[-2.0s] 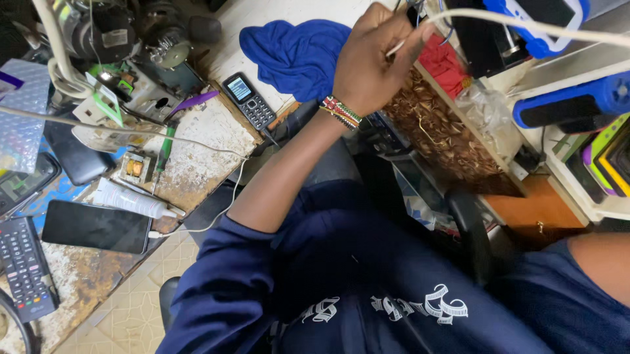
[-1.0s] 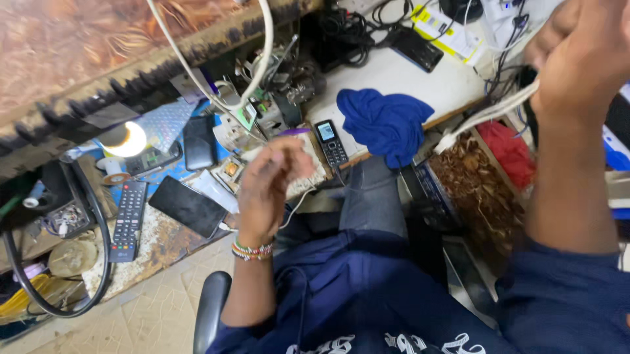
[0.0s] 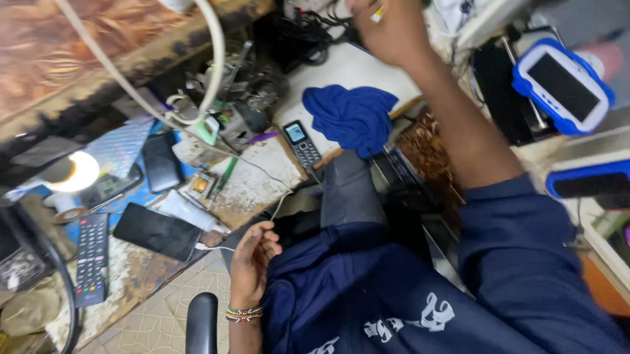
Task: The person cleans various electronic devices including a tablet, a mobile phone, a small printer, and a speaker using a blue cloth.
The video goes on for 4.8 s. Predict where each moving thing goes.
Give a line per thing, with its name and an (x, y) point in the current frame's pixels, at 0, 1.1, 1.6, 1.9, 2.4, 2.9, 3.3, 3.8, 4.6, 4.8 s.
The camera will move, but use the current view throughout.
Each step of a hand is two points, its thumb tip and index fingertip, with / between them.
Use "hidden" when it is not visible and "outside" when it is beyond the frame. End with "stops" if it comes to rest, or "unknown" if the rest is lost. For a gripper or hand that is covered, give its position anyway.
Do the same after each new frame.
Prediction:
blue cloth: (351, 116) (486, 128) (493, 114) (426, 212) (450, 148) (367, 152) (409, 152) (345, 154) (418, 141) (390, 150)
blue and white kids' tablet: (563, 87) (563, 87) (567, 85) (455, 123) (392, 140) (399, 141) (387, 161) (389, 131) (388, 170) (387, 169)
left hand: (259, 230)/(272, 224) (318, 210)/(329, 208) (365, 217)/(375, 211) (365, 158)/(390, 141) (349, 152)/(367, 144) (344, 154)/(348, 145) (358, 155)/(368, 148) (317, 150)/(338, 148) (382, 184)/(381, 165) (370, 186)/(376, 170)

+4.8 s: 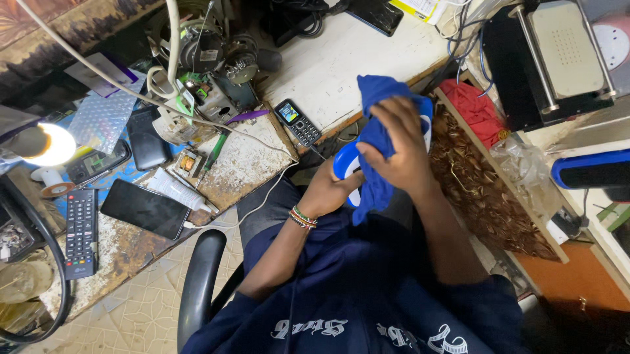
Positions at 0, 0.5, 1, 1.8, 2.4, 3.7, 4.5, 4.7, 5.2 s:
blue cloth: (379, 133) (431, 158) (409, 179) (427, 174) (437, 171) (484, 146) (539, 62) (545, 59) (546, 79)
blue and white kids' tablet: (379, 152) (374, 141) (379, 135) (357, 166) (365, 79) (342, 72) stops
left hand: (362, 171)/(369, 154) (343, 142)/(338, 125) (327, 133)/(322, 130) (338, 131)/(355, 135) (333, 72)/(329, 84) (319, 115)/(314, 97) (348, 201)/(353, 201) (344, 199)/(347, 197) (334, 198)/(339, 193)
right hand: (359, 138)/(371, 104) (457, 142)/(443, 120) (402, 176)/(407, 142) (462, 159)/(456, 145) (469, 144)/(462, 141) (531, 118)/(526, 135) (532, 31)/outside (529, 34)/(577, 3) (575, 52)/(618, 49)

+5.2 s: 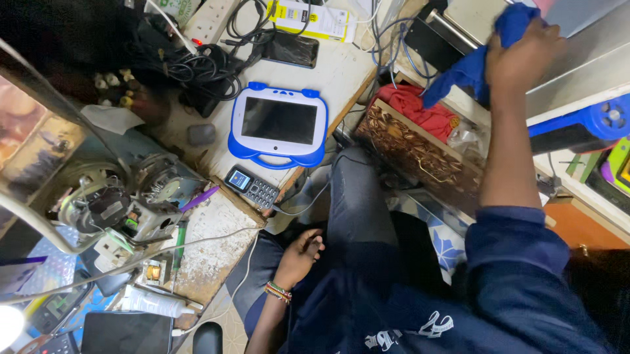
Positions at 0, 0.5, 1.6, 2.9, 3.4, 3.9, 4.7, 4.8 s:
blue cloth: (477, 64) (504, 16) (487, 101) (439, 158) (421, 238) (519, 34) (482, 13) (478, 10)
translucent perforated silicone mat: (472, 17) (472, 17) (472, 17) (429, 116) (364, 222) (315, 236) (306, 225) (301, 227)
left hand: (318, 241)/(322, 232) (318, 240)/(322, 232) (317, 237)/(323, 231) (357, 243)/(361, 216) (346, 219)/(349, 214) (308, 238)/(310, 232) (296, 231)/(299, 223) (300, 229)/(299, 221)
right hand: (494, 32)/(532, 20) (446, 9)/outside (507, 50)/(527, 82) (445, 123)/(449, 126) (415, 215)/(409, 203) (501, 24)/outside unknown

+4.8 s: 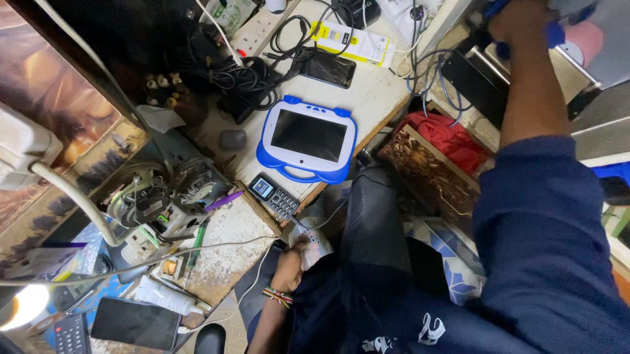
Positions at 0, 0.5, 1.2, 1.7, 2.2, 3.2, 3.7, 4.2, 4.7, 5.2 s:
blue cloth: (513, 55) (494, 41) (498, 27) (502, 18) (544, 69) (536, 103) (527, 96) (523, 101) (523, 96) (487, 91)

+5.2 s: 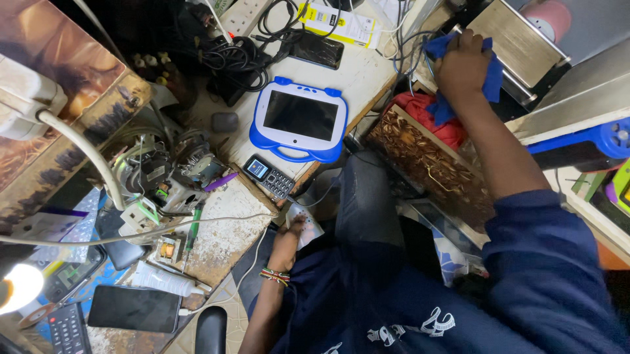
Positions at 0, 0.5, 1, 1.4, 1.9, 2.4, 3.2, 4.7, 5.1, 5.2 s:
blue cloth: (472, 71) (490, 70) (474, 85) (477, 122) (471, 117) (494, 130) (488, 146) (458, 94) (513, 91) (514, 92)
left hand: (302, 223)/(305, 217) (299, 225)/(303, 218) (303, 222)/(306, 214) (298, 226)/(300, 218) (299, 225)/(300, 217) (297, 232)/(304, 220) stops
right hand: (439, 60)/(459, 39) (453, 50)/(462, 38) (451, 57)/(460, 42) (489, 89)/(493, 80) (470, 80)/(491, 81) (506, 111)/(507, 108) (506, 129)/(499, 129) (450, 65)/(451, 46) (552, 41)/(557, 39) (531, 36)/(551, 23)

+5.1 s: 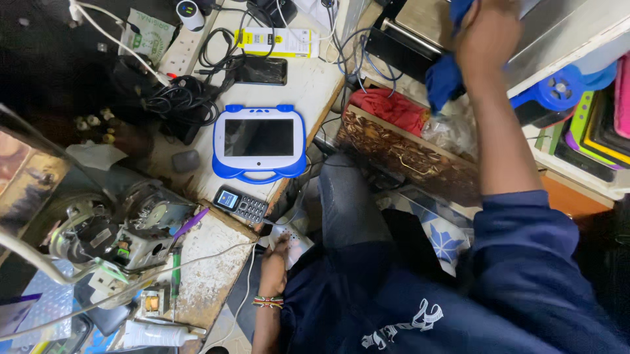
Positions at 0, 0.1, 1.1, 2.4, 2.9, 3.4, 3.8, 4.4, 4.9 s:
blue cloth: (448, 69) (449, 70) (455, 87) (455, 49) (432, 21) (425, 15) (430, 14) (438, 18) (468, 51)
left hand: (285, 257)/(289, 236) (285, 252)/(289, 236) (286, 249)/(288, 238) (282, 255)/(286, 236) (280, 245)/(282, 237) stops
right hand: (469, 15)/(473, 12) (448, 15)/outside (458, 38)/(479, 59) (438, 3)/(479, 1) outside outside outside outside (444, 27)/(477, 14)

